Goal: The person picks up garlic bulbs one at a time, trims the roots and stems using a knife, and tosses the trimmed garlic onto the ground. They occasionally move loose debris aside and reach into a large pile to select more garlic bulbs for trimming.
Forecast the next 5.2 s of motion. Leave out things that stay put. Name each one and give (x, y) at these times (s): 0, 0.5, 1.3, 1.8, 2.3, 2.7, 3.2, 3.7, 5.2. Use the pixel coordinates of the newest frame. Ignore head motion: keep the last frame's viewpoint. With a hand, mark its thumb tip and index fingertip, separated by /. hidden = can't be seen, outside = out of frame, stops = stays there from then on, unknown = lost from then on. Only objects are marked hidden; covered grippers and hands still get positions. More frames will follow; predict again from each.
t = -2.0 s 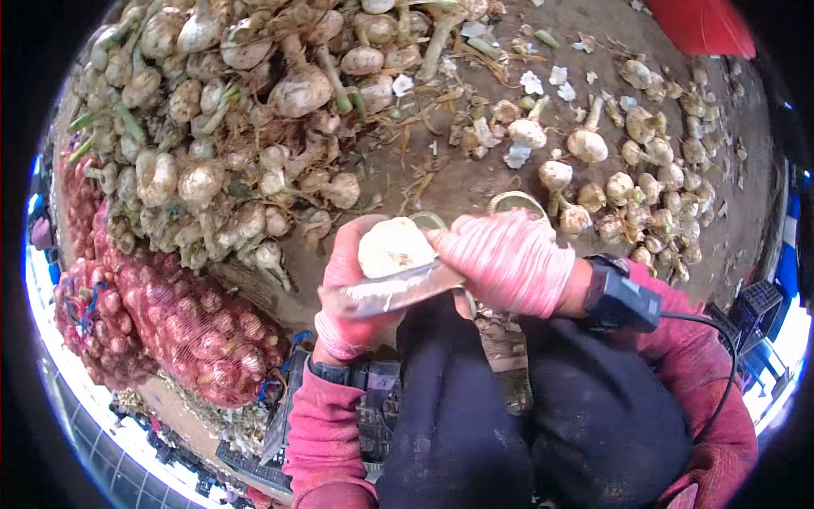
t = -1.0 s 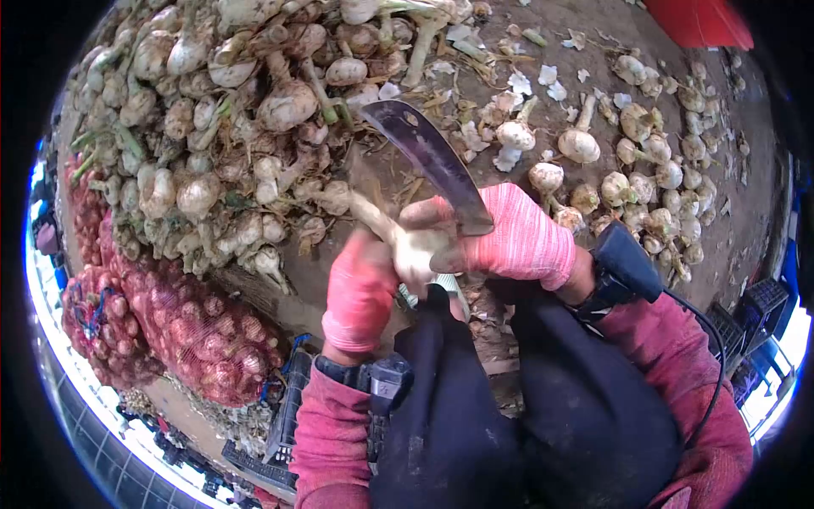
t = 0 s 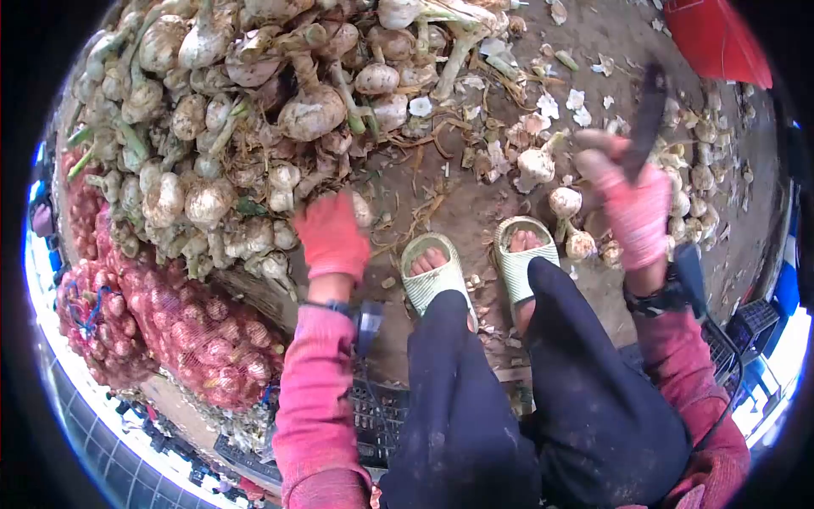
curved knife: (645, 121) (423, 321) (484, 212) (689, 132) (496, 237) (415, 325) (432, 322) (493, 192) (590, 148)
garlic bulb with pale stem: (579, 213) (630, 191) stops
dirty garlic bulb: (355, 210) (439, 277) (445, 287) (529, 232) (563, 238) (589, 244) (589, 244) (589, 244) hidden
small garlic bulb: hidden hidden hidden hidden (373, 251) (431, 289) (439, 291) (450, 270) (217, 434)
left hand: (358, 222)/(348, 197) (471, 297)/(447, 243) (444, 282)/(434, 242) (437, 276)/(428, 227) (363, 279)/(356, 233) (468, 329)/(441, 256) (475, 325)/(456, 280) (456, 289)/(426, 219) (233, 448)/(227, 442)
right hand: (591, 160)/(589, 145) (490, 302)/(476, 265) (479, 303)/(459, 257) (638, 147)/(634, 136) (488, 249)/(477, 222) (482, 312)/(465, 269) (492, 281)/(472, 244) (471, 272)/(464, 263) (549, 203)/(545, 183)

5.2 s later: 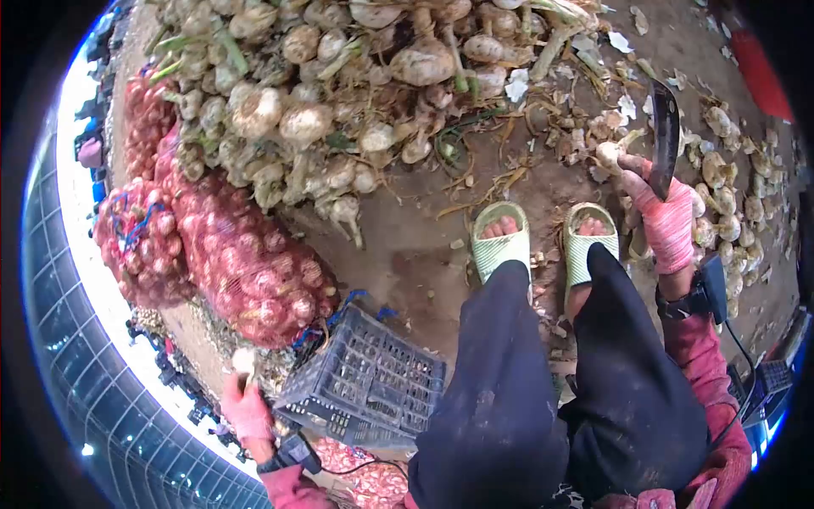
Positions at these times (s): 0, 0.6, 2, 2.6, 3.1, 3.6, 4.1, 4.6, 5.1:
curved knife: (664, 140) (684, 157) (624, 142) (508, 237) (497, 243) (602, 145) (541, 177) (759, 150) (691, 126)
white garlic bulb: (345, 209) (344, 209) (533, 260) (525, 210) (516, 211) (512, 225) (514, 235) (680, 191) hidden
garlic bulb with dry stem: (416, 149) (416, 149) (416, 149) (416, 149) (416, 149) (416, 149) (416, 149) (416, 149) (485, 183)
left hand: (255, 380)/(251, 373) (362, 218)/(336, 213) (549, 315)/(570, 261) (556, 255)/(520, 188) (550, 242)/(518, 180) (549, 255)/(511, 184) (528, 218)/(522, 201) (491, 181)/(467, 150) (497, 184)/(470, 201)
right hand: (626, 182)/(623, 166) (645, 190)/(643, 176) (610, 180)/(609, 168) (567, 242)/(560, 204) (558, 255)/(551, 209) (589, 188)/(587, 181) (557, 224)/(546, 180) (725, 141)/(720, 135) (653, 156)/(650, 143)

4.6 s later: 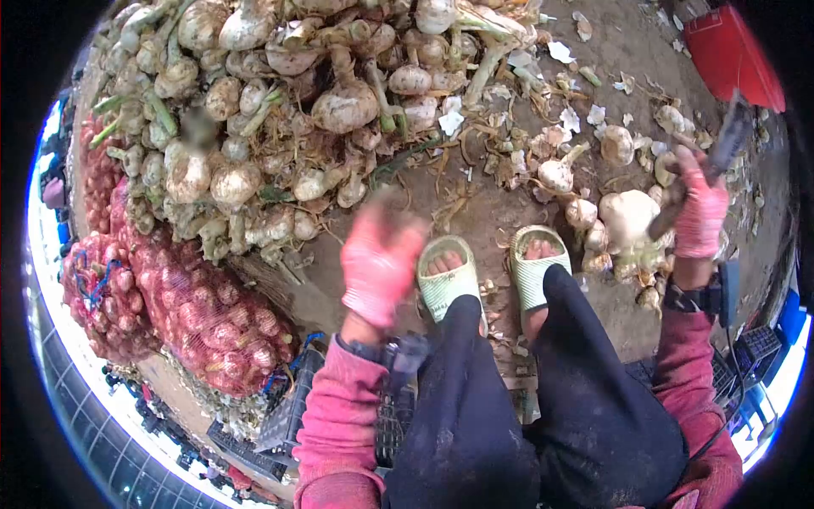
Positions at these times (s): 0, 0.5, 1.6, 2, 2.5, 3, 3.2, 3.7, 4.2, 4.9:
curved knife: (719, 153) (640, 139) (464, 330) (584, 225) (515, 269) (703, 208) (541, 162) (727, 149) (544, 182) (511, 300)
garlic bulb with dry stem: (351, 191) (424, 219) (486, 299) (488, 338) (486, 304) (651, 169) hidden hidden hidden hidden
large garlic bulb: (345, 106) (345, 106) (345, 106) (345, 106) (345, 106) (345, 106) (345, 106) (328, 90) (508, 203) (510, 253)
left hand: (420, 231)/(395, 197) (435, 220)/(411, 238) (508, 319)/(492, 271) (511, 364)/(506, 309) (488, 300)/(488, 264) (513, 241)/(494, 194) (441, 214)/(429, 191) (341, 138)/(348, 87) (522, 219)/(499, 158) (542, 301)/(517, 215)
right hand: (679, 149)/(674, 142) (597, 178)/(593, 163) (524, 319)/(512, 285) (555, 244)/(553, 233) (538, 299)/(530, 263) (648, 205)/(642, 191) (535, 208)/(530, 189) (686, 152)/(684, 145) (569, 234)/(560, 195) (570, 300)/(559, 253)

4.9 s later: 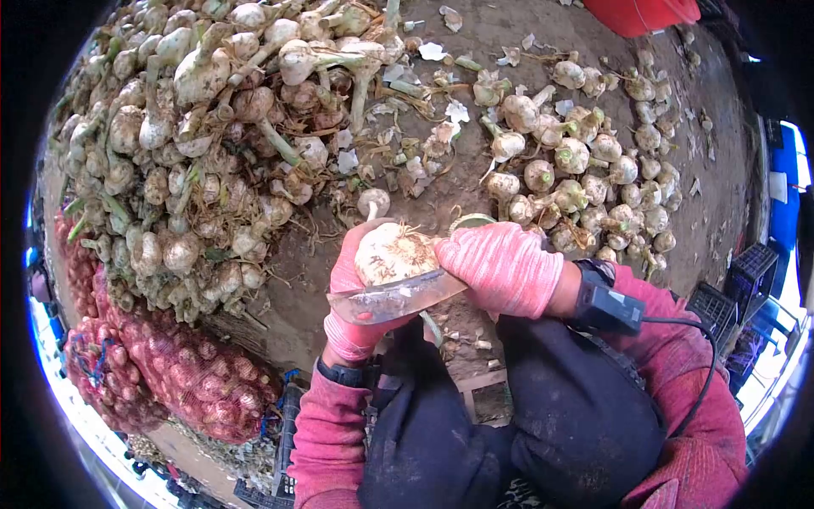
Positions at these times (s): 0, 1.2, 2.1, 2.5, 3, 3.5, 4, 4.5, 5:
curved knife: (398, 298) (396, 234) (441, 134) (389, 290) (378, 300) (470, 160) (423, 200) (620, 123) (540, 139)
garlic bulb with green leaf: (312, 153) (312, 153) (366, 185) (368, 251) (380, 268) (411, 344) (401, 278) (564, 198) hidden
left hand: (428, 292)/(383, 221) (402, 249)/(395, 223) (330, 218)/(336, 202) (404, 286)/(357, 222) (418, 296)/(372, 240) (429, 336)/(421, 288) (383, 246)/(393, 226) (416, 243)/(398, 196) (374, 220)/(366, 196)
right hand: (464, 285)/(434, 243) (442, 234)/(431, 208) (440, 185)/(434, 161) (427, 288)/(396, 240) (436, 281)/(418, 256) (467, 188)/(464, 175) (432, 267)/(411, 228) (584, 144)/(579, 142) (512, 183)/(506, 172)

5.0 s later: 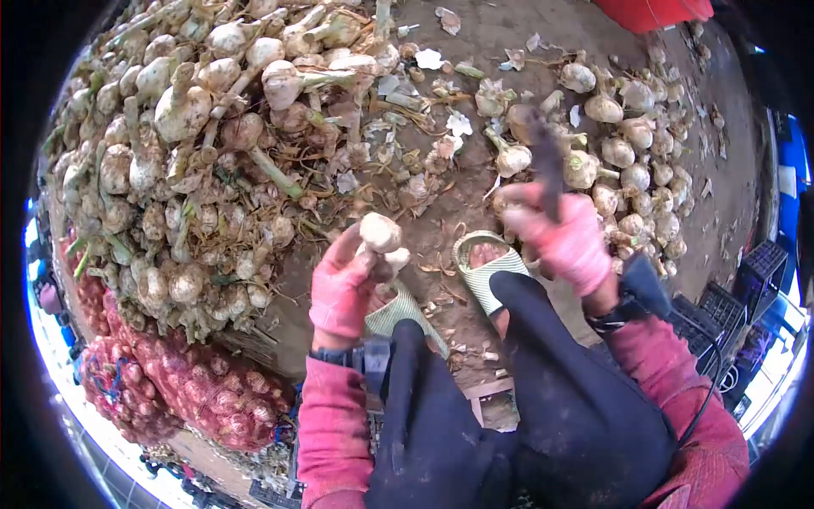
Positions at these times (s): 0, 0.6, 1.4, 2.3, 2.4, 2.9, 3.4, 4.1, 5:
curved knife: (547, 165) (396, 339) hidden (568, 167) (644, 194) (511, 232) (393, 338) (466, 187) (708, 160)
round garlic bulb: (379, 233) (410, 307) (406, 344) (452, 283) (590, 254) hidden hidden hidden hidden
small white garlic bulb: (397, 257) (397, 257) (397, 257) (397, 257) (397, 257) (396, 264) (406, 305) (402, 296) (548, 186)
tiny garlic with dry stalk: hidden (334, 238) (334, 238) (334, 238) (334, 238) (334, 238) (334, 238) (334, 238) (324, 221)
left hand: (373, 253)/(364, 224) (446, 328)/(415, 274) (446, 352)/(419, 305) (436, 304)/(419, 258) (439, 301)/(430, 250) (416, 288)/(395, 235) (443, 321)/(409, 271) (444, 314)/(406, 262) (388, 253)/(365, 211)
right hand: (515, 217)/(510, 201) (459, 320)/(433, 286) (474, 247)/(472, 241) (538, 209)/(539, 196) (613, 211)/(610, 203) (511, 242)/(506, 221) (455, 320)/(431, 287) (451, 252)/(450, 246) (665, 142)/(663, 131)

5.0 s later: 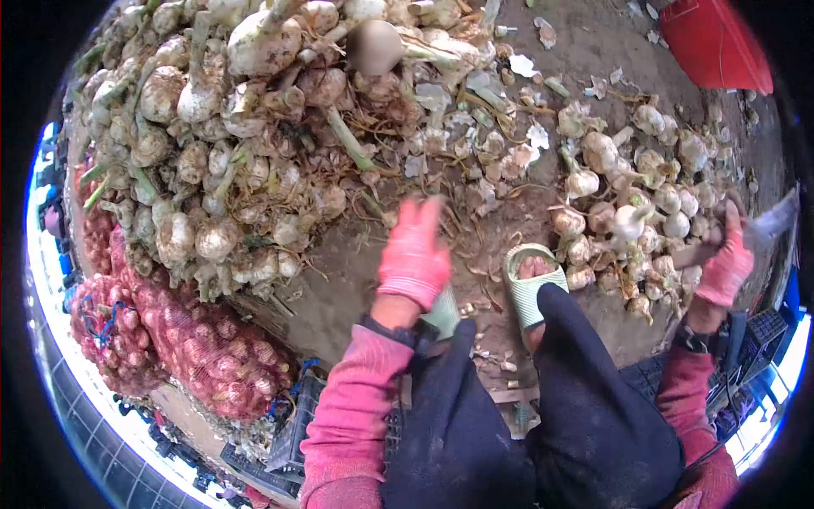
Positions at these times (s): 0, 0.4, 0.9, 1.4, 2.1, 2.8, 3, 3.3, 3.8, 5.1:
curved knife: (750, 229) (673, 201) (429, 226) (709, 416) (661, 165) (389, 308) (407, 326) (434, 336) (517, 206) (578, 142)
tiny garlic with dry stalk: (385, 201) (381, 193) (257, 420) hidden hidden hidden hidden hidden hidden hidden
plump garlic bulb: hidden hidden hidden hidden (174, 214) (402, 261) (415, 281) (443, 301) (468, 300) hidden
left hand: (453, 248)/(440, 201) (387, 192)/(356, 170) (268, 433)/(255, 418) (248, 498)/(226, 478) (193, 208)/(161, 216) (442, 303)/(400, 225) (450, 313)/(414, 246) (470, 338)/(446, 279) (495, 343)/(464, 262) (335, 233)/(287, 244)
right hand: (720, 204)/(719, 193) (631, 211)/(630, 198) (443, 235)/(439, 220) (602, 459)/(601, 406) (612, 265)/(598, 216) (470, 291)/(460, 265) (487, 302)/(462, 272) (495, 306)/(469, 273) (512, 259)/(517, 256) (536, 201)/(535, 159)

